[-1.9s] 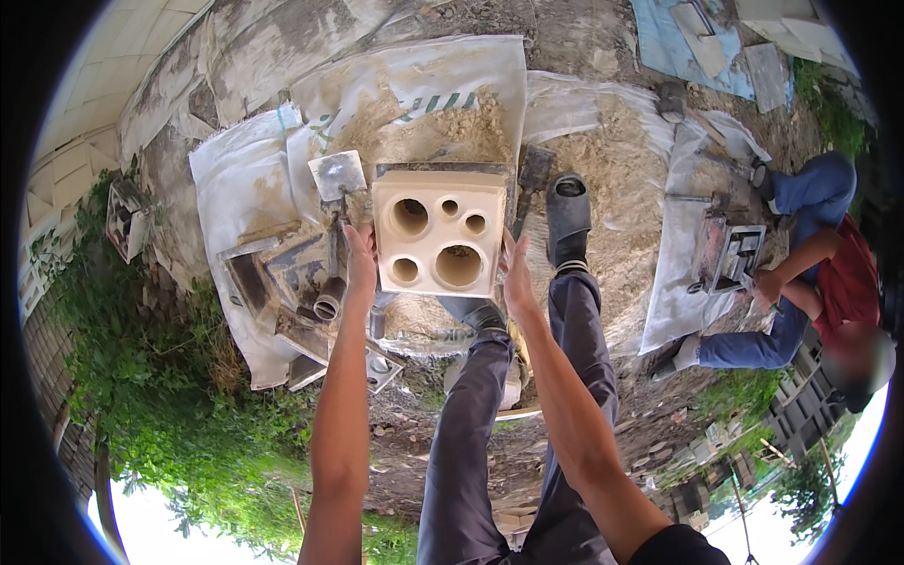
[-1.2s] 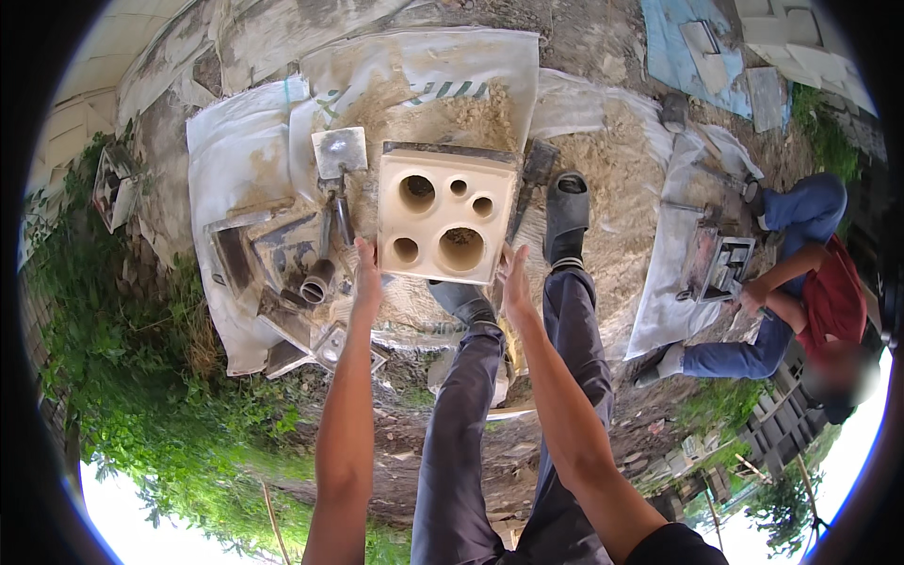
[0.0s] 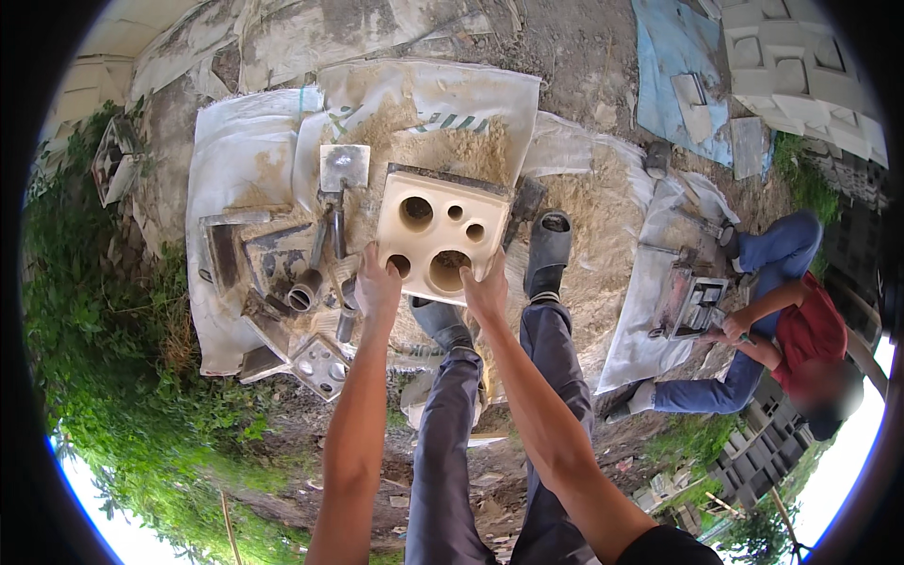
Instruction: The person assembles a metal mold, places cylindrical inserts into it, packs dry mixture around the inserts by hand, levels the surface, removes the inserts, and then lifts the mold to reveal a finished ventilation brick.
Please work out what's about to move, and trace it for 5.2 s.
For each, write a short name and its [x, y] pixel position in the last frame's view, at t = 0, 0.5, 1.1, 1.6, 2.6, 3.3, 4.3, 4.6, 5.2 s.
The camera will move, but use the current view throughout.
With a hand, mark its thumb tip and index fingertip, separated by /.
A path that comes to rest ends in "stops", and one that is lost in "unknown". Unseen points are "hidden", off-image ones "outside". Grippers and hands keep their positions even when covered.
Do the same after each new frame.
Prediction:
left hand: [392, 263]/[373, 243] [361, 215]/[369, 225] [399, 184]/[375, 190] [364, 190]/[363, 203] [375, 289]/[392, 269] [404, 258]/[384, 241] [412, 265]/[385, 245] [382, 276]/[363, 269] [409, 300]/[429, 284]
right hand: [469, 270]/[497, 244] [523, 216]/[492, 222] [522, 201]/[498, 210] [502, 191]/[488, 205] [411, 169]/[424, 176] [401, 220]/[387, 203] [430, 225]/[414, 206] [435, 182]/[435, 161] [486, 172]/[492, 190]

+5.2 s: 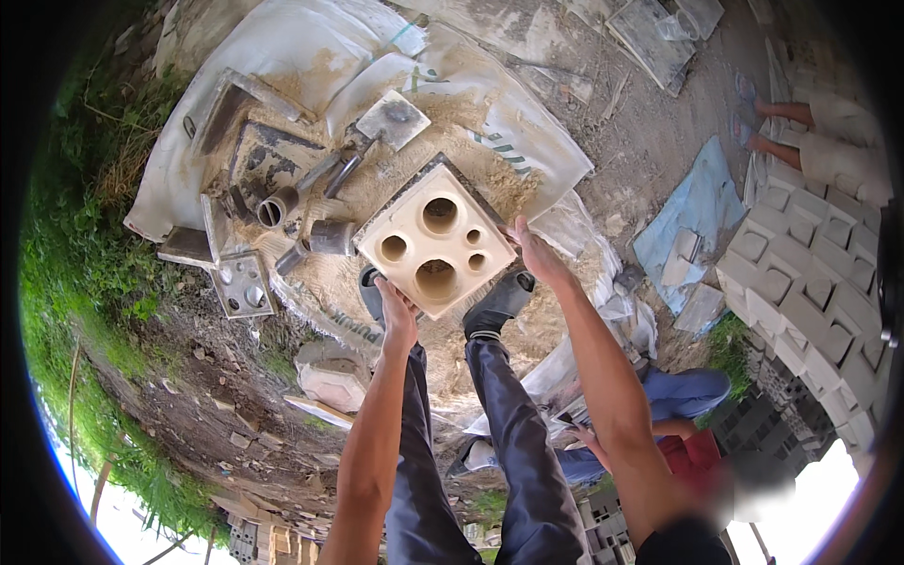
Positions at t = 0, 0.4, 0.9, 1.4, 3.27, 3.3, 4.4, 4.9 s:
left hand: [376, 276]/[396, 269] [443, 271]/[408, 240] [441, 271]/[445, 234] [423, 258]/[441, 218] [430, 294]/[427, 286] [433, 298]/[431, 288] [490, 253]/[505, 231] [502, 258]/[510, 241]
right hand: [518, 218]/[502, 229] [525, 261]/[524, 250] [481, 279]/[499, 253] [470, 284]/[477, 261] [432, 314]/[438, 296] [433, 315]/[439, 298] [465, 302]/[472, 286] [492, 275]/[503, 255]

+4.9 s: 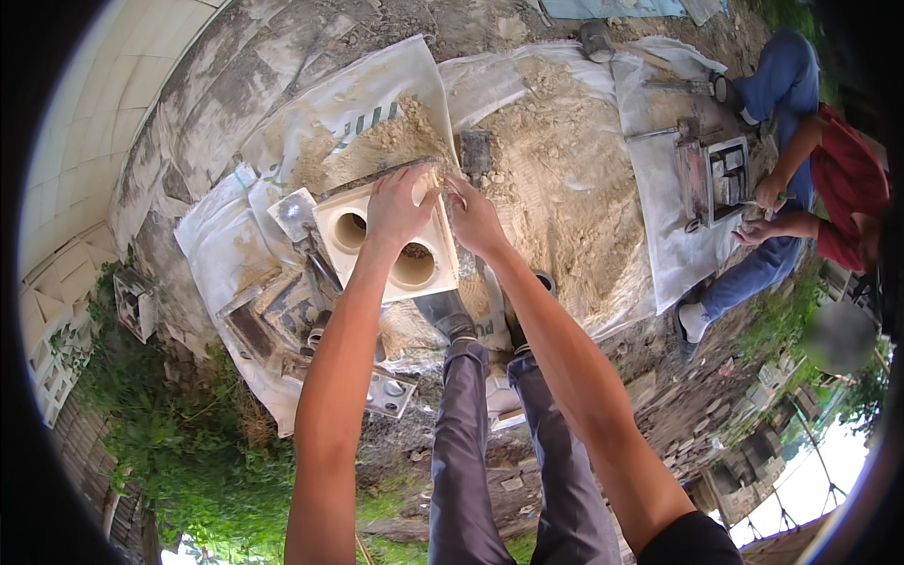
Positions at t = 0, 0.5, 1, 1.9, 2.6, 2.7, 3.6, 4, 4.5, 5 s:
left hand: [435, 187]/[427, 168] [357, 193]/[345, 185] [318, 234]/[328, 233] [372, 274]/[356, 267] [411, 252]/[367, 223] [401, 247]/[367, 218] [405, 255]/[378, 209] [394, 252]/[359, 227] [393, 264]/[390, 276] [412, 262]/[419, 275]
right hand: [457, 202]/[450, 178] [455, 206]/[446, 171] [449, 219]/[441, 174] [441, 246]/[457, 211] [455, 238]/[462, 190] [452, 239]/[455, 190] [453, 225]/[447, 188] [458, 226]/[451, 197] [402, 193]/[400, 156] [380, 198]/[372, 174]

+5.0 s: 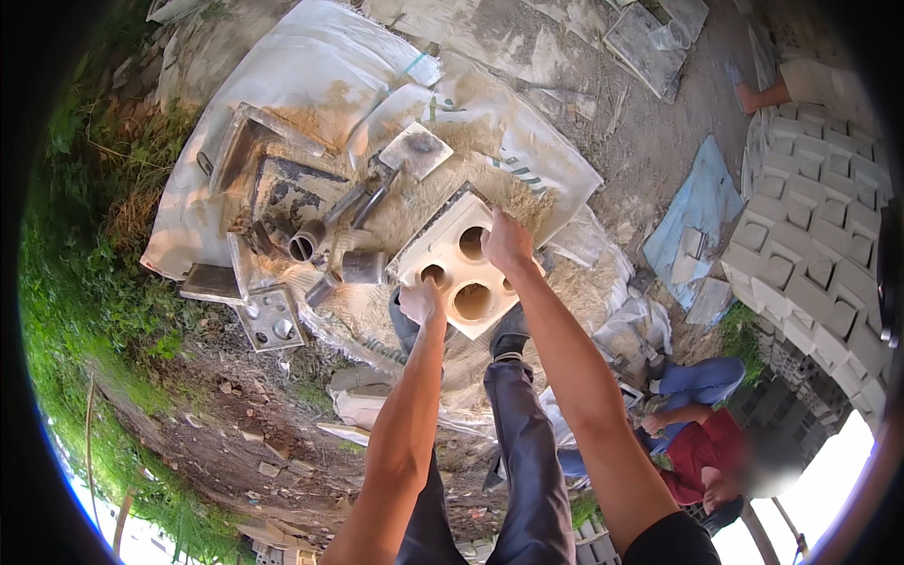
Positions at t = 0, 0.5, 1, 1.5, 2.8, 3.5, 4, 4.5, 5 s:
beige five-hole ventilation brick with its base plate: [465, 266] [465, 266] [465, 266] [463, 266] [519, 312] [677, 284] [668, 203] [639, 52] outside
left hand: [429, 278]/[416, 286] [425, 274]/[417, 281] [392, 290]/[409, 272] [400, 286]/[417, 266] [426, 317]/[447, 299] [594, 250]/[605, 248] [570, 175]/[579, 173] [500, 70]/[529, 64] outside
right hand: [484, 232]/[496, 212] [478, 231]/[491, 212] [497, 204]/[492, 207] [492, 205]/[481, 217] [586, 268]/[555, 265] [727, 259]/[694, 249] [711, 172]/[676, 172] [676, 14]/[646, 33] outside

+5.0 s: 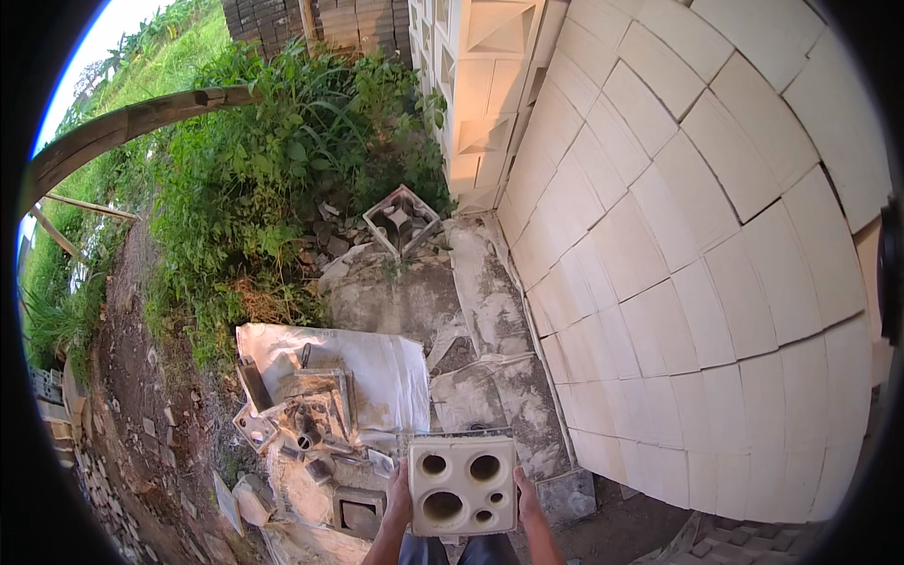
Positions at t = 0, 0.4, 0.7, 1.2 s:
beige five-hole ventilation brick with its base plate: [463, 484] [481, 407] [473, 371] [471, 338]
left hand: [404, 460]/[422, 458] [422, 384]/[439, 386] [423, 347]/[437, 351] [427, 322]/[438, 328]
right hand: [521, 467]/[507, 466] [543, 382]/[517, 393] [533, 345]/[512, 361] [520, 309]/[502, 328]

